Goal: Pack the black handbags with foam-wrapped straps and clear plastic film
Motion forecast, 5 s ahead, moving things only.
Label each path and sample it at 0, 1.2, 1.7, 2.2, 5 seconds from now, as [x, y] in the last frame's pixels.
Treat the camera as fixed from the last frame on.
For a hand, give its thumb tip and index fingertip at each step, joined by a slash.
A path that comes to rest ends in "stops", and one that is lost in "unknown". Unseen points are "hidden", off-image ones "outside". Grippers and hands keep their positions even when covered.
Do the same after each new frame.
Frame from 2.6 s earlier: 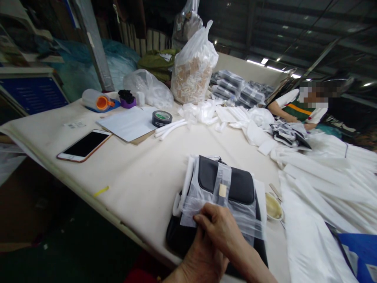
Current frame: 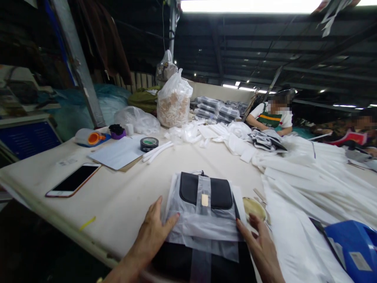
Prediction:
black handbag wrapped in clear film: [203, 224] [199, 239] [208, 191] [194, 204] hidden
left hand: [175, 216]/[164, 200] [174, 235]/[180, 229] [183, 197]/[183, 179] [171, 185]/[176, 177] unknown

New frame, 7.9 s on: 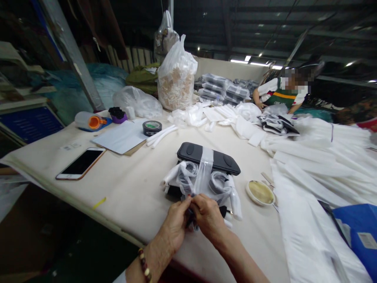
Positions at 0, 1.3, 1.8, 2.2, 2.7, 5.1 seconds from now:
white foam tube: [206, 211] [208, 209] [204, 207] [202, 203] [203, 204] hidden
left hand: [194, 197]/[193, 205] [207, 209]/[204, 213] [204, 209]/[204, 209] [199, 207]/[203, 208] [201, 208]/[198, 217] unknown
right hand: [191, 203]/[189, 210] [222, 214]/[213, 210] [223, 226]/[216, 229] [218, 216]/[210, 202] [215, 197]/[214, 201] outside

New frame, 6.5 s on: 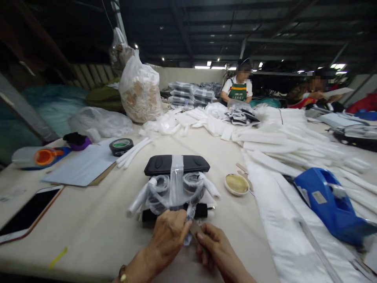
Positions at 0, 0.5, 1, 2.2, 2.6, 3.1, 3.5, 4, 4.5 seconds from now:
small cardboard piece: [195, 229] [188, 231] [192, 233] [196, 220] [198, 220] [197, 217] stops
left hand: [186, 217]/[185, 228] [180, 214]/[182, 207] [183, 215]/[183, 218] [192, 219]/[192, 215] [193, 216]/[191, 216] [193, 220]/[196, 216] [194, 222]/[196, 218] [190, 218]/[192, 220] [189, 217]/[192, 223]
right hand: [195, 229]/[197, 240] [185, 222]/[185, 227] [192, 226]/[193, 232] [197, 217]/[196, 219] [198, 219]/[198, 218] [200, 221]/[200, 219] [201, 219]/[201, 221] [197, 217]/[198, 219] [196, 217]/[198, 218]

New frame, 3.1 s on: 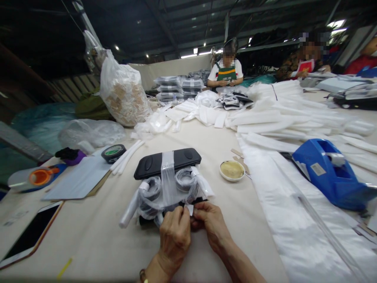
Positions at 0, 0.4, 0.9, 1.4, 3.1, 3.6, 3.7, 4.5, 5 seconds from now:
small cardboard piece: [190, 210] [190, 210] [188, 211] [189, 211] hidden hidden hidden [184, 210] [182, 212]
left hand: [186, 214]/[189, 209] [187, 216]/[190, 211] [184, 213]/[187, 214] [183, 211]/[187, 217] unknown
right hand: [193, 213]/[194, 212] [193, 212]/[195, 213] [189, 210]/[192, 212] [189, 210]/[192, 211] [367, 172]/[368, 183] outside outside [191, 218]/[196, 224] [185, 209]/[192, 215]

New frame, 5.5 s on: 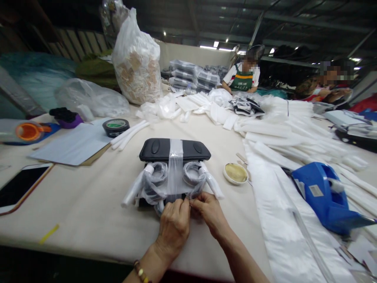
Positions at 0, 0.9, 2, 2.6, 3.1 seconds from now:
white foam tube: hidden hidden [187, 209] [207, 204] [192, 206]
small cardboard piece: [189, 201] [190, 200] [202, 194] hidden hidden
left hand: [186, 206]/[190, 206] [187, 202]/[189, 203] [171, 227]/[176, 217] [193, 209]/[194, 207] [184, 202]/[185, 207]
right hand: [191, 201]/[195, 205] [195, 203]/[194, 203] [199, 197]/[202, 191] [211, 220]/[216, 206] [196, 207]/[195, 206]

